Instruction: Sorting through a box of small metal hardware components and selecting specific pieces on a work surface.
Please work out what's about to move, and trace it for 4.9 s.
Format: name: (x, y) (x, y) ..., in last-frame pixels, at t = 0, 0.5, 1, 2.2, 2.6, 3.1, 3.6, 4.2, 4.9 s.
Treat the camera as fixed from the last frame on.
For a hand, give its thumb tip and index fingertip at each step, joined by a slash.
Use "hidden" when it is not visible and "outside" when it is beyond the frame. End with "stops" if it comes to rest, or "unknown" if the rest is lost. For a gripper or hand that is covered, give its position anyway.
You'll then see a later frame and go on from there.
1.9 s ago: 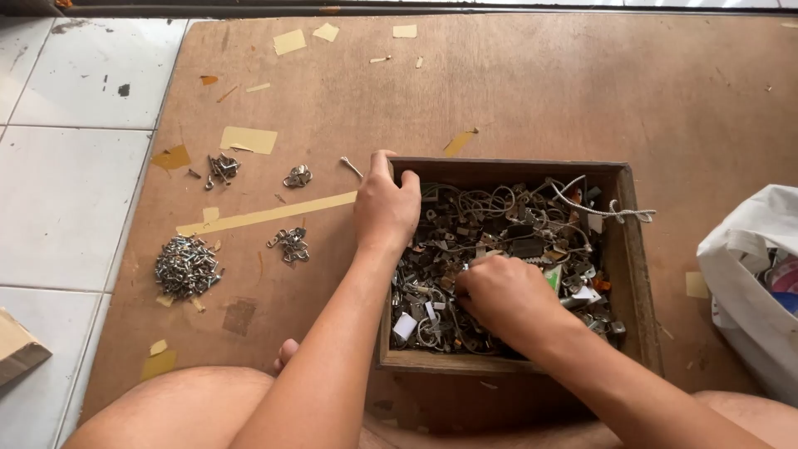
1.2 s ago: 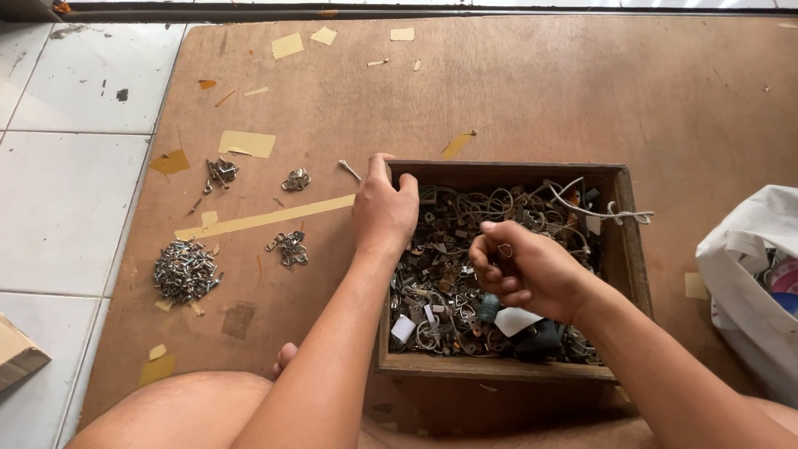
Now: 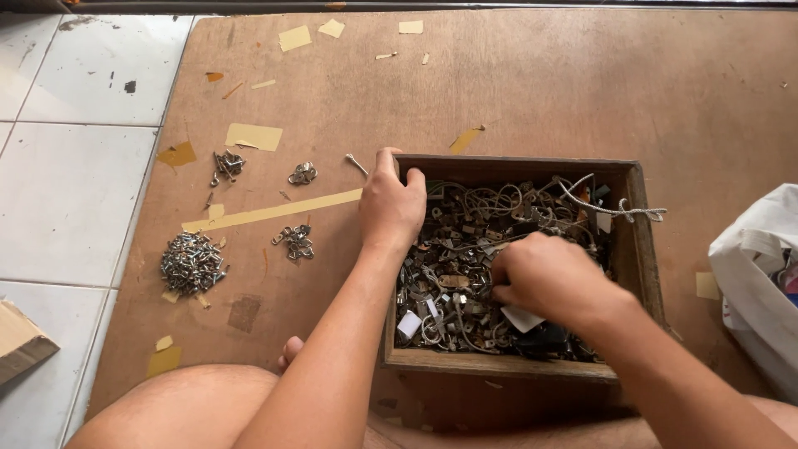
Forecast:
right hand: (498, 295)/(499, 289) (509, 292)/(497, 286) (500, 289)/(495, 279) (413, 95)/(398, 91) (498, 233)/(473, 233) (470, 269)/(465, 265) (451, 306)/(449, 288) (448, 285)/(446, 275) (447, 280)/(441, 274)

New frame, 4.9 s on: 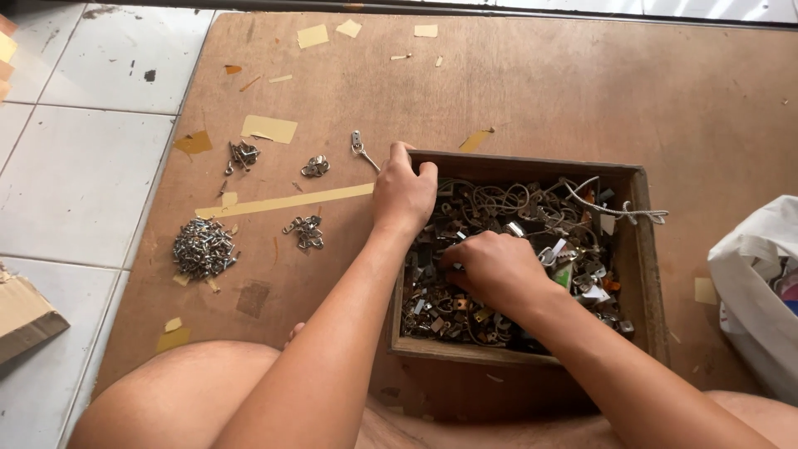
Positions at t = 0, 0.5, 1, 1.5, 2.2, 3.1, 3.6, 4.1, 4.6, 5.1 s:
small metal clasp with ring: hidden (485, 269) (490, 268) (493, 245) (502, 238) (508, 237) (488, 229) (501, 233) (524, 255) (522, 246)
left hand: (426, 168)/(418, 159) (463, 185)/(477, 187) (483, 275)/(485, 258) (485, 246)/(484, 233) (485, 242)/(504, 236) (500, 237)/(511, 224) (475, 233)/(479, 228) (499, 234)/(495, 245) (464, 224)/(457, 223) (511, 267)/(512, 263)
right hand: (452, 275)/(446, 269) (492, 269)/(486, 270) (495, 270)/(483, 262) (504, 249)/(488, 242) (507, 236)/(491, 232) (511, 241)/(503, 238) (496, 246)/(490, 234) (506, 238)/(488, 225) (549, 228)/(517, 216) (551, 229)/(500, 204)

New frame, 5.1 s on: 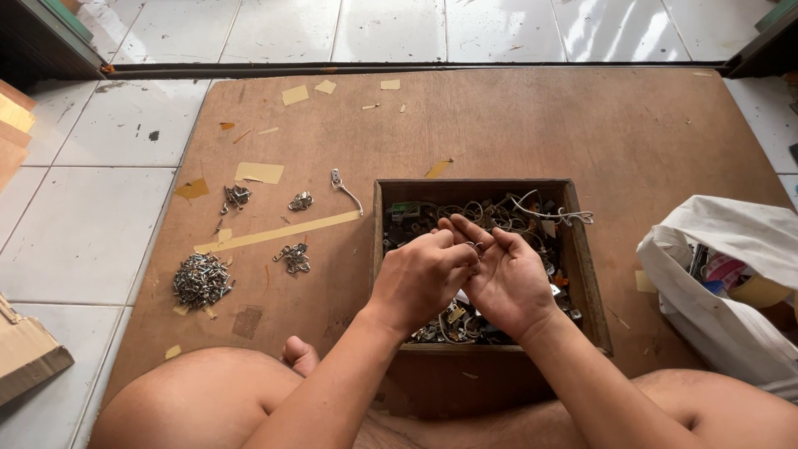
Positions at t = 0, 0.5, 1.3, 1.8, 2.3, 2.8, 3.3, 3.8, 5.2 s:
small metal clasp with ring: (476, 248) (462, 240) (431, 249) (442, 243) (445, 242) (446, 243) (446, 240) (448, 238) (457, 234)
left hand: (468, 266)/(469, 262) (456, 247)/(461, 244) (427, 243)/(430, 242) (435, 235)/(429, 223) (439, 232)/(434, 225) (439, 243)/(433, 238) (436, 242)/(432, 236) (442, 243)/(438, 238) (449, 234)/(445, 233)
right hand: (499, 233)/(456, 216) (475, 229)/(456, 225) (453, 241)/(448, 238) (450, 245)/(442, 235) (453, 241)/(445, 233) (456, 240)/(448, 237) (456, 239)/(448, 239) (457, 235)/(453, 241) (458, 245)/(463, 222)

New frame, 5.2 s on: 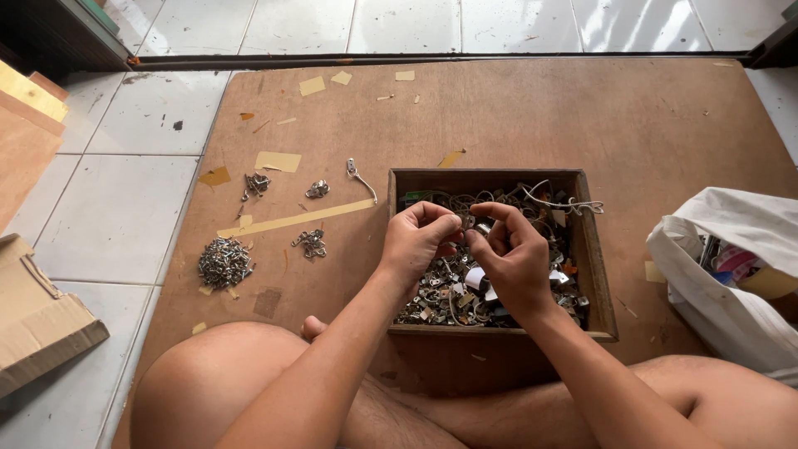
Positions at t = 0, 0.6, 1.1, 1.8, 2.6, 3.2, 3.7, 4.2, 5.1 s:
small metal clasp with ring: (468, 222) (469, 222) (468, 215) (314, 182) stops
left hand: (460, 222)/(456, 220) (462, 218)/(464, 209) (466, 209)/(460, 209) (455, 256)/(455, 249) (409, 208)/(410, 201) (419, 209)/(419, 205) (414, 206)/(414, 206) (409, 241)/(413, 227) (383, 221)/(384, 183)
right hand: (469, 232)/(474, 210) (476, 222)/(471, 222) (469, 214)/(466, 219) (335, 165)/(339, 166) (452, 248)/(444, 239) (458, 213)/(459, 212) (455, 258)/(448, 253) (455, 235)/(457, 230) (467, 250)/(468, 247)

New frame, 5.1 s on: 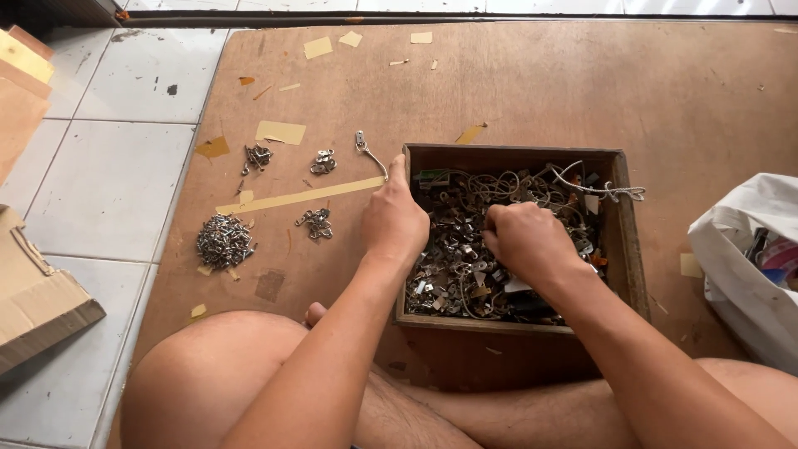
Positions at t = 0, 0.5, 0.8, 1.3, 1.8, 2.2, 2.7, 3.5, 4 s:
dark metal tab with ring: hidden hidden hidden hidden hidden hidden hidden (475, 211) (502, 221)
left hand: (401, 203)/(403, 160) (401, 207)/(401, 163) (400, 204)/(399, 161) (400, 197)/(402, 159) (392, 190)/(404, 168) (393, 192)/(403, 168) (393, 190)/(401, 168) (472, 186)/(479, 181) (498, 208)/(468, 194)
right hand: (491, 236)/(492, 233) (468, 255)/(464, 249) (436, 296)/(423, 274) (460, 256)/(443, 254) (475, 241)/(452, 243) (467, 243)/(438, 226) (460, 212)/(441, 195) (470, 222)/(471, 211) (509, 230)/(494, 228)

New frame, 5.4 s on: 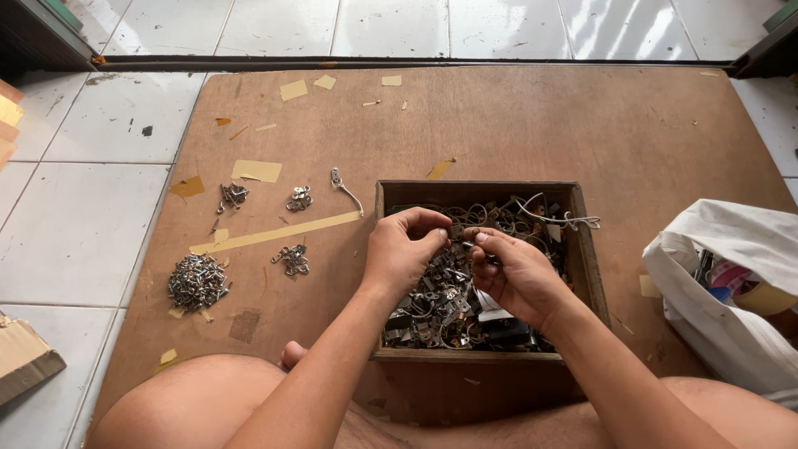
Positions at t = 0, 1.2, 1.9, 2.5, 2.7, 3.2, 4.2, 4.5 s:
dark metal tab with ring: (469, 233) (466, 236) (463, 230) (462, 227) (463, 230) (480, 227) (478, 225) (479, 219)
left hand: (445, 232)/(450, 220) (463, 240)/(461, 231) (459, 235)/(459, 222) (458, 232)/(458, 223) (464, 237)/(464, 224) (482, 241)/(476, 208) (483, 240)/(478, 216) (479, 232)/(472, 215)
right hand: (479, 237)/(464, 230) (471, 229)/(465, 225) (474, 230)/(473, 232) (460, 234)/(462, 231) (464, 235)/(464, 237) (485, 225)/(477, 236) (488, 223)/(480, 233) (492, 216)/(485, 225)

